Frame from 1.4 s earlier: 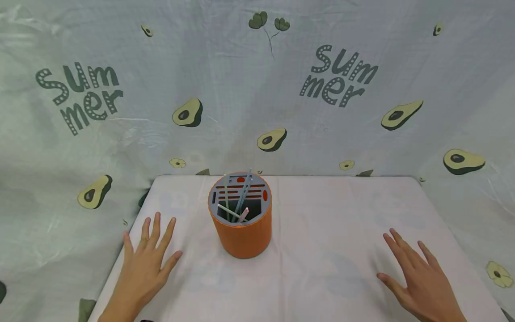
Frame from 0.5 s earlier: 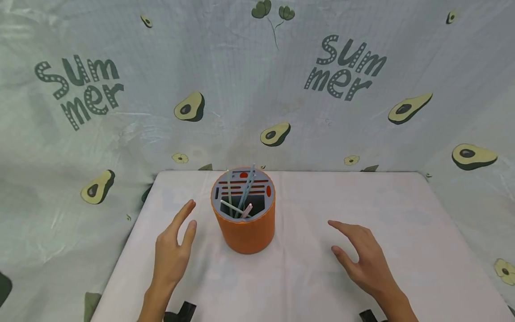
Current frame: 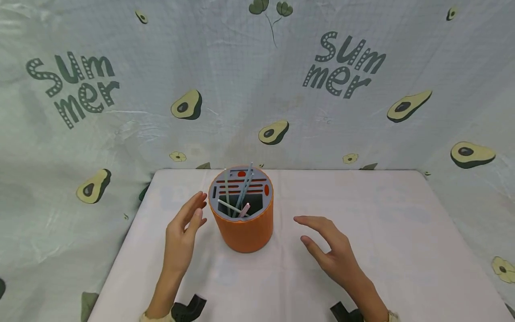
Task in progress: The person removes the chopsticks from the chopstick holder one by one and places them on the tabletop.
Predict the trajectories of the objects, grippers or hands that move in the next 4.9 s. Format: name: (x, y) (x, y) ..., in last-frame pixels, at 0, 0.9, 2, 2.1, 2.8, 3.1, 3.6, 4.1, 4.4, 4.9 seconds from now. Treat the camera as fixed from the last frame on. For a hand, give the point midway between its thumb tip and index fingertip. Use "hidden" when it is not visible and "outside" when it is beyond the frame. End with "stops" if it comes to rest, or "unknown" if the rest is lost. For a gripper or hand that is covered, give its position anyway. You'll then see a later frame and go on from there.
pink chopstick: (245, 210) (245, 210) (241, 210) (241, 210) (244, 204) (248, 202) (267, 194) (299, 184) (310, 195) (328, 221)
left hand: (199, 200) (210, 193) stops
right hand: (295, 229) (254, 213) (238, 215) (238, 214) (239, 204) (244, 198) (268, 183) (317, 163) (338, 166) (337, 187)

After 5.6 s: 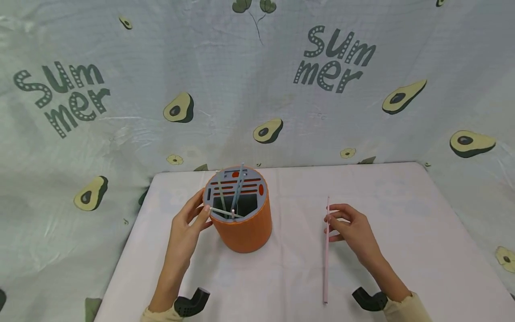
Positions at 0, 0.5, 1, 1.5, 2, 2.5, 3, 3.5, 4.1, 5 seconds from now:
pink chopstick: (327, 250) (323, 258) stops
right hand: (323, 213) (317, 224) (316, 229) (315, 230) (309, 218) (288, 213) (266, 201) (245, 190) (235, 193) (239, 181)

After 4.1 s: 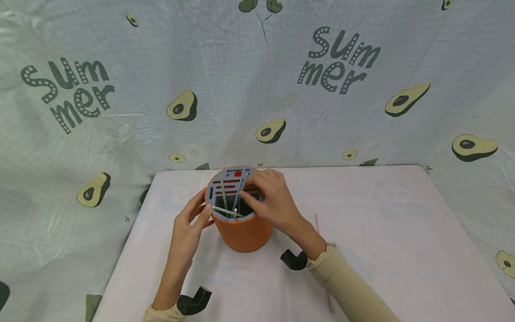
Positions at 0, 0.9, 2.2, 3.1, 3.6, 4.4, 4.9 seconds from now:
blue chopstick: (241, 188) (245, 185) (292, 160) (323, 193) (338, 219) (338, 256) (337, 258)
right hand: (238, 192) (242, 180) (302, 145) (334, 169) (337, 192) (331, 232) (331, 234)

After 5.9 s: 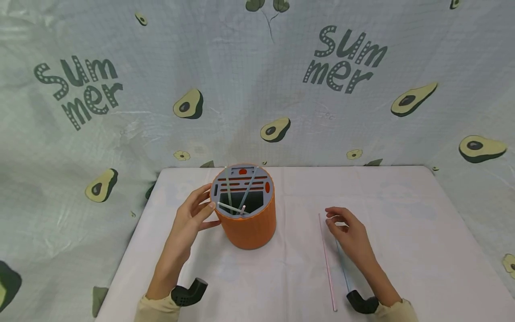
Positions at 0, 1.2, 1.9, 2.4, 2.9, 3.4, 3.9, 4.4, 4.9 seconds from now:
blue chopstick: (247, 189) (247, 189) (245, 188) (252, 184) (256, 183) (266, 177) (290, 169) (315, 168) (314, 195)
right hand: (322, 215) (252, 190) (240, 189) (245, 179) (252, 175) (267, 166) (300, 150) (326, 151) (326, 168)

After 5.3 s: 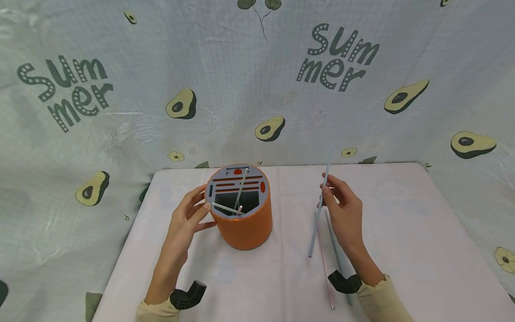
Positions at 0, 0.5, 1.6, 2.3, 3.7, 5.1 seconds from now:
blue chopstick: (319, 207) (338, 229) (347, 253) stops
right hand: (320, 183) (332, 202) (338, 229) (333, 222) (273, 214) (234, 213)

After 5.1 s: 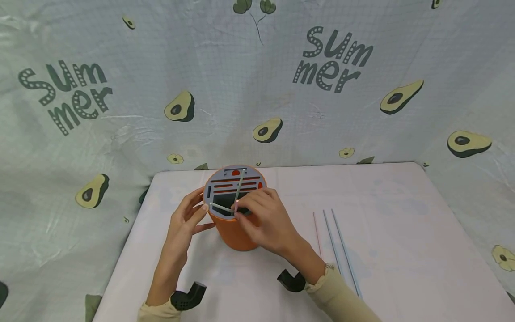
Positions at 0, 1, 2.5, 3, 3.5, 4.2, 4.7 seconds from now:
pink chopstick: (236, 208) (255, 197) (299, 211) (302, 237) (305, 253) (307, 259) (308, 260)
right hand: (232, 213) (251, 194) (301, 188) (297, 215) (301, 230) (302, 232) (297, 225)

